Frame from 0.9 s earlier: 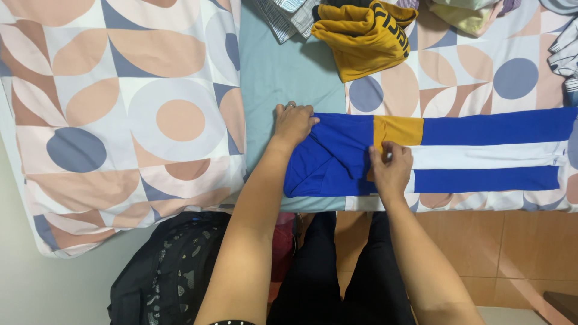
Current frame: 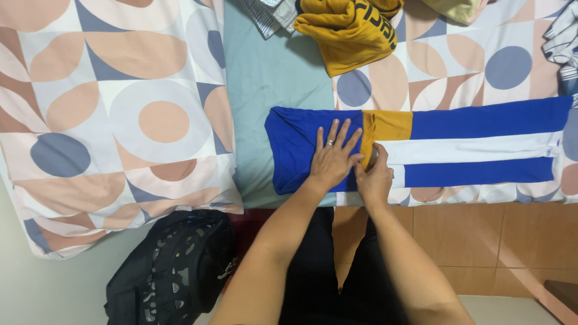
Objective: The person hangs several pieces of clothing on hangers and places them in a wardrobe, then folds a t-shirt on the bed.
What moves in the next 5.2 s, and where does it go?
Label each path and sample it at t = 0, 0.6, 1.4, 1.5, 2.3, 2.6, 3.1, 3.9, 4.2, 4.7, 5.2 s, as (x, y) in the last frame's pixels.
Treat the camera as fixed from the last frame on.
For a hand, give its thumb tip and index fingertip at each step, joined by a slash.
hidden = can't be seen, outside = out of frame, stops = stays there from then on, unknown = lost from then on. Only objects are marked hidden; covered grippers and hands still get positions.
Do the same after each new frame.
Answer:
blue t-shirt with yellow and white panels: (411, 149) (412, 151) (411, 152) (411, 153) (410, 149) (407, 146) (408, 147) (409, 152) (413, 155) (343, 160) (321, 149)
left hand: (361, 158)/(362, 131) (285, 119)/(272, 121) (276, 118)/(271, 116) (273, 114)/(276, 116) (308, 124)/(292, 117) (365, 157)/(352, 131) (378, 148)/(362, 128) (400, 142)/(372, 126) (405, 150)/(378, 129) (291, 146)/(312, 141) (280, 149)/(264, 135)
right hand: (355, 165)/(376, 147) (350, 167)/(371, 148) (357, 157)/(354, 148) (356, 148)/(352, 147) (362, 149)/(375, 130) (371, 153)/(388, 127) (531, 125)/(533, 123) (521, 137)/(548, 138) (525, 159)/(531, 144) (333, 193)/(338, 158) (362, 149)/(383, 133)

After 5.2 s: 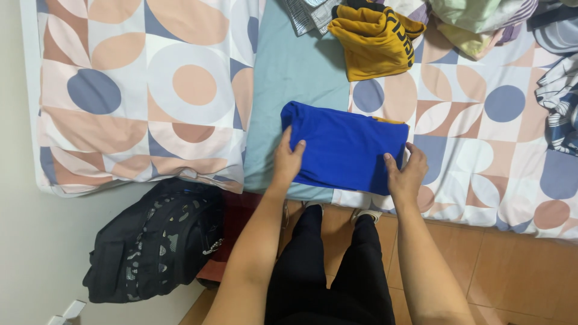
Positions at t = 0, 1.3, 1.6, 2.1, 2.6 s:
blue t-shirt with yellow and white panels: (345, 149) (389, 141) (388, 139) (384, 145) (387, 145)
left hand: (305, 141)/(291, 125) (349, 162)/(340, 153) (356, 179)/(343, 179) (353, 181)/(337, 188) (362, 135)/(354, 134)
right hand: (386, 156)/(409, 144) (404, 192)/(420, 178) (402, 190)/(405, 195) (403, 192)/(409, 200) (416, 148)/(411, 149)

